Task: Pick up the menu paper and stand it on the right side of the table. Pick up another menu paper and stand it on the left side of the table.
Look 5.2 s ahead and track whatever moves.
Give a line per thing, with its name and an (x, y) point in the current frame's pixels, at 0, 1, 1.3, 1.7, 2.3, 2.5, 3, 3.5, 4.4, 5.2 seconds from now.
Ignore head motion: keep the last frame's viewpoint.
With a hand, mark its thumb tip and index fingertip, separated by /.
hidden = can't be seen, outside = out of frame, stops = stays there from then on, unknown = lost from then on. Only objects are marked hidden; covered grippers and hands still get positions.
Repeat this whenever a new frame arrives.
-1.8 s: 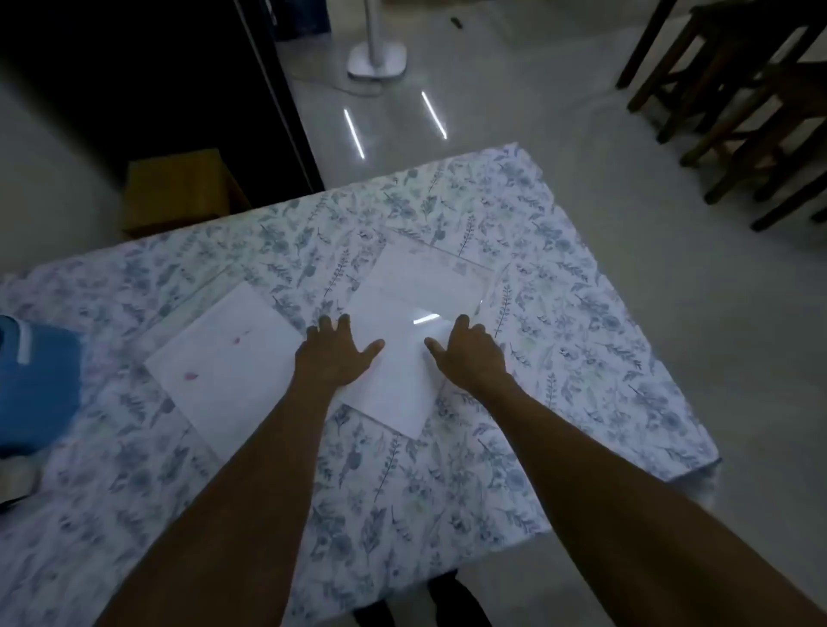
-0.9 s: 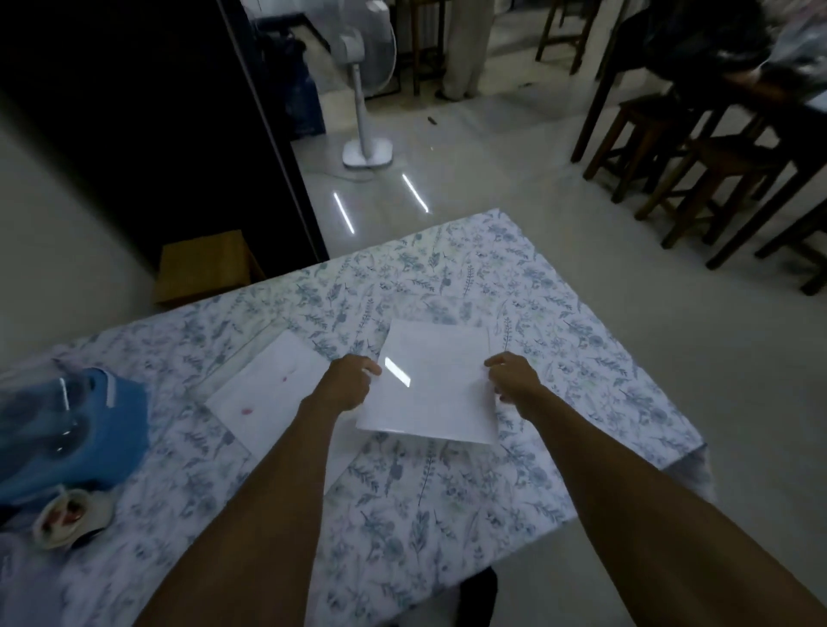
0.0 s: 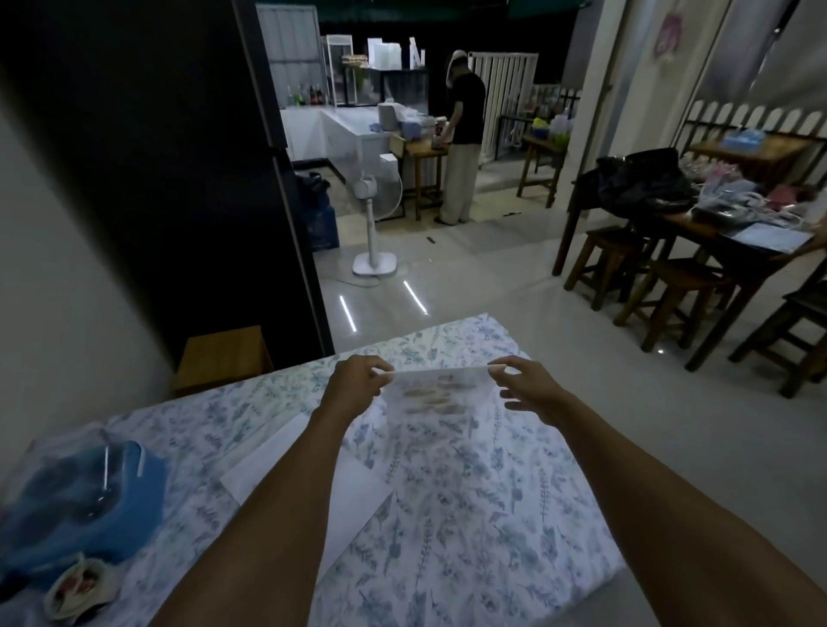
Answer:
Thai food menu in clear stand: (441, 403) (430, 356) stops
Chinese food menu in clear stand: (304, 491) (304, 491) (304, 491) (304, 491) (304, 491) (304, 491) (286, 480) (269, 472) (250, 460) (249, 440)
left hand: (391, 375)/(392, 372) (396, 334)/(385, 331) (397, 337)/(381, 342) (347, 383)/(323, 388) (274, 507)/(249, 517) (295, 526)/(269, 531) (219, 549)/(227, 505) (235, 514)/(229, 498) (172, 481)/(151, 504) (173, 432)/(156, 446)
right hand: (488, 366)/(487, 370) (462, 352)/(470, 348) (460, 360)/(480, 356) (415, 393)/(446, 381) (345, 475)/(377, 446) (353, 493)/(374, 467) (355, 455)/(336, 457) (316, 452)/(306, 447) (291, 407)/(291, 403) (277, 367)/(277, 368)

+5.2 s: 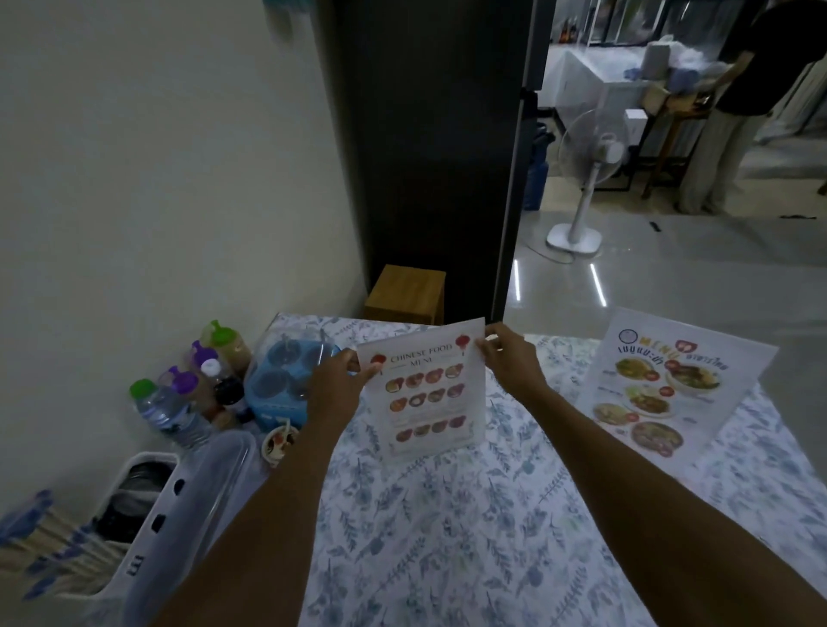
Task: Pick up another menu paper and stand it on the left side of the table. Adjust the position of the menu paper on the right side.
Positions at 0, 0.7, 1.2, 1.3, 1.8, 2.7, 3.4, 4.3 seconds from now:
Thai food menu in clear stand: (656, 394) (656, 394) (656, 394) (656, 394) (656, 394) (647, 392) (720, 333) (708, 307)
left hand: (379, 365)/(363, 371) (379, 367)/(361, 373) (386, 381)/(361, 376) (394, 384)/(370, 383) (613, 408)/(561, 376) (615, 415)/(578, 395) (691, 356)/(660, 347) (679, 336)/(658, 329)
right hand: (482, 339)/(480, 338) (479, 348)/(484, 341) (496, 375)/(510, 359) (506, 382)/(521, 364) (724, 449)/(746, 432) (691, 452)/(715, 441) (764, 378)/(761, 376) (745, 347)/(749, 349)

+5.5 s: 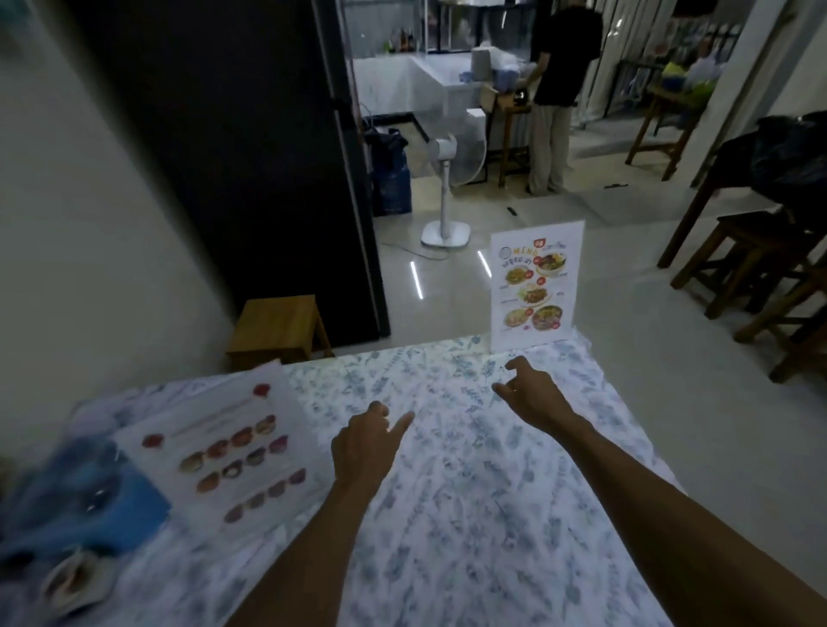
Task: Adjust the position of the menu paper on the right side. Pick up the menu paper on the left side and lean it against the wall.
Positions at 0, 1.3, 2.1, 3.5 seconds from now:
Chinese food menu in clear stand: (235, 463) (253, 455) (275, 366) (99, 355)
left hand: (412, 409)/(386, 409) (201, 502)/(167, 496) (229, 390)/(213, 387) (36, 371)/(21, 372)
right hand: (493, 384)/(507, 370) (306, 460)/(323, 433) (317, 379)/(323, 366) (130, 362)/(142, 358)

